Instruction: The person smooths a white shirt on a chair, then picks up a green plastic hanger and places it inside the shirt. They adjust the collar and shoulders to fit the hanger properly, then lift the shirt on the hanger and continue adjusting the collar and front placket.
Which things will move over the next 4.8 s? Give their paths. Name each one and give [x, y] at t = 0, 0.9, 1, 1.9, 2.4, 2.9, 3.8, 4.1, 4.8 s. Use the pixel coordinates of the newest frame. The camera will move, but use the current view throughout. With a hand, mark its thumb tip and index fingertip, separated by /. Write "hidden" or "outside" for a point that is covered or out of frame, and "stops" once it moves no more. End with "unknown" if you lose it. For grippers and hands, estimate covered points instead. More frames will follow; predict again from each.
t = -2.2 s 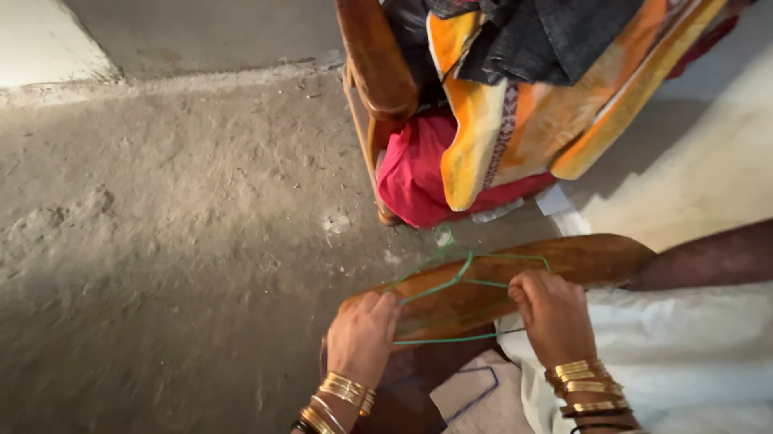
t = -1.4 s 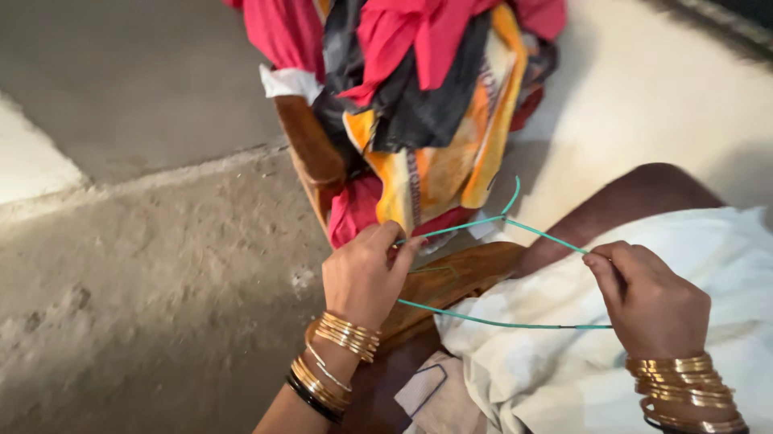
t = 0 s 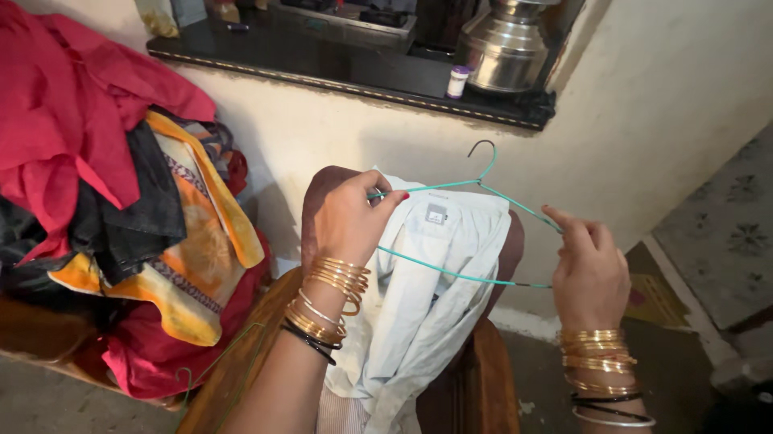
green wire hanger: [469, 227] [462, 223] [462, 220] [452, 204] [433, 201] [433, 205] stops
left hand: [404, 193]/[387, 193] [392, 191]/[380, 190] [392, 189]/[381, 189] [393, 180]/[388, 179] [389, 184]/[388, 186] [393, 188]/[391, 188] stops
right hand: [568, 246]/[549, 211] [560, 242]/[539, 213] [558, 239]/[537, 209] [523, 222]/[508, 196] [490, 208]/[476, 191] [477, 214]/[468, 201] stops

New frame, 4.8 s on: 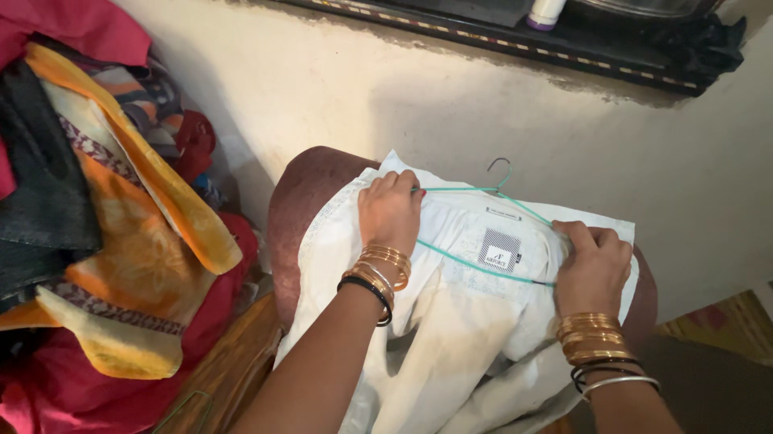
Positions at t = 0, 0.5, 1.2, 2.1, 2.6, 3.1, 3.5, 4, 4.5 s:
white collared shirt: [457, 332] [457, 332] [457, 332] [457, 332] [457, 332] [457, 332] [450, 323] [445, 324] [439, 322]
left hand: [422, 192]/[417, 190] [461, 214]/[457, 186] [473, 235]/[461, 184] [467, 228]/[457, 182] [456, 221]/[452, 181] [421, 225]/[422, 187] [345, 213]/[312, 181] [335, 195]/[327, 194] [353, 189]/[339, 182]
right hand: [576, 252]/[557, 226] [577, 248]/[558, 227] [573, 247]/[553, 226] [532, 227]/[535, 203] [481, 220]/[490, 192] [483, 223]/[492, 193] [483, 225]/[492, 194] [482, 226]/[496, 193] [502, 222]/[496, 199]

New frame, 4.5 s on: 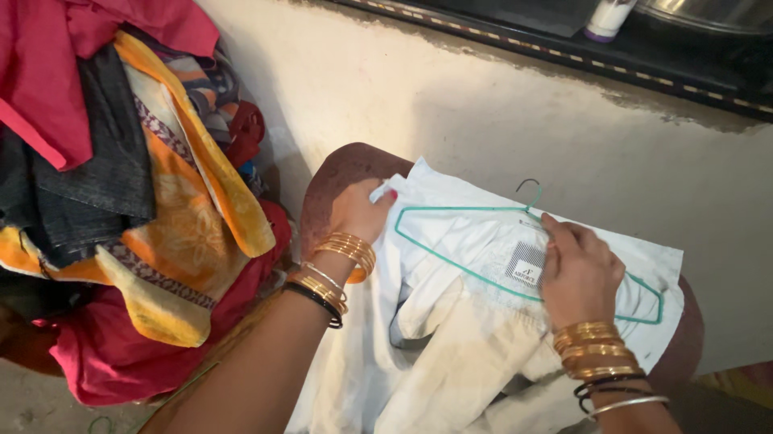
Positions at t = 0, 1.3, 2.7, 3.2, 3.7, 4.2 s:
green wire hanger: [522, 250] [517, 266] [527, 259] [531, 259] [528, 260] [524, 262]
white collared shirt: [465, 340] [481, 347] [495, 347] [496, 344] [494, 344] [489, 344]
left hand: [394, 193]/[380, 184] [439, 207]/[435, 197] [461, 221]/[454, 212] [477, 216]/[488, 204] [496, 229]/[478, 209] [485, 212]/[479, 216]
right hand: [548, 245]/[545, 221] [553, 242]/[553, 234] [562, 234]/[563, 227] [564, 232]/[564, 227] [562, 233]/[567, 231] [561, 236]/[569, 234]

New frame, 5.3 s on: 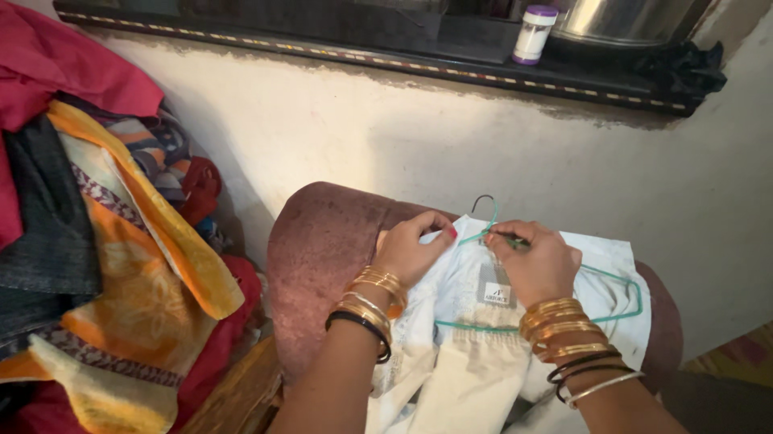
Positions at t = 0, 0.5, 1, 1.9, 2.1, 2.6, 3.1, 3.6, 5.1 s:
left hand: [453, 236]/[450, 231] [445, 238]/[433, 232] [431, 226]/[424, 223] [444, 256]/[436, 240] [442, 251]/[435, 238] [444, 249]/[436, 235] [442, 245]/[437, 236] [443, 243]/[443, 234] [442, 243]/[443, 232]
right hand: [486, 239]/[495, 234] [482, 238]/[495, 237] [480, 238]/[491, 237] [485, 233]/[495, 231] [497, 225]/[494, 225] [529, 253]/[522, 235] [545, 253]/[548, 241] [570, 274]/[578, 260] [615, 265]/[619, 258]

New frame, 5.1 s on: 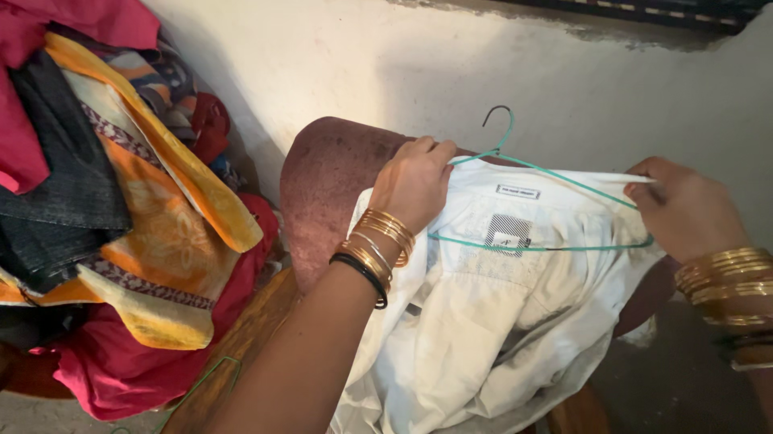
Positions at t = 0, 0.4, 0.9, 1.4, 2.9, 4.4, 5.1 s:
right hand: [631, 189]/[635, 182] [638, 190]/[646, 185] [640, 189]/[643, 182] [643, 185]/[653, 180] [636, 188]/[642, 188] [644, 183]/[629, 181] [657, 182]/[637, 178]

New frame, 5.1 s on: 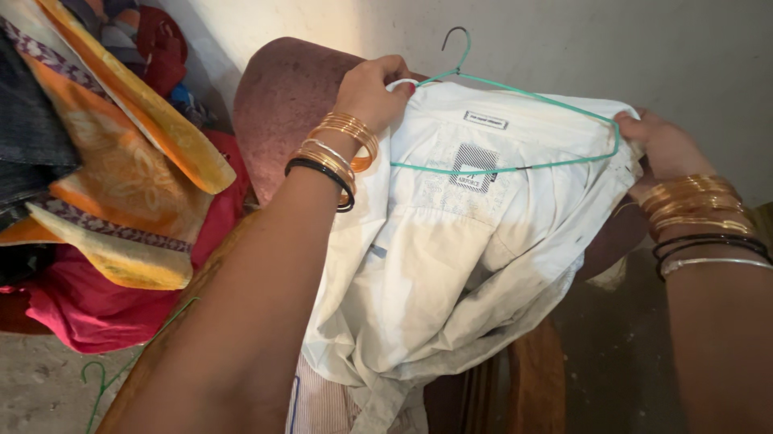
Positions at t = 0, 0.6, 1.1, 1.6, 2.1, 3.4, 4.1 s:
green wire hanger: [461, 122] [462, 137] [462, 135] [467, 126] [466, 125] [454, 149] [449, 153]
white collared shirt: [444, 241] [445, 249] [442, 245] [438, 244] [443, 244] [436, 251] [430, 257]
left hand: [411, 87]/[405, 82] [412, 99]/[408, 87] [404, 85]/[407, 77] [403, 72]/[417, 55] [401, 85]/[416, 54] [399, 117]/[400, 102] [373, 137]/[371, 120]
right hand: [627, 114]/[608, 112] [623, 114]/[626, 115] [641, 113]/[649, 105] [660, 120]/[684, 118] [570, 153]/[593, 150] [539, 159]/[563, 145] [540, 160]/[573, 141]

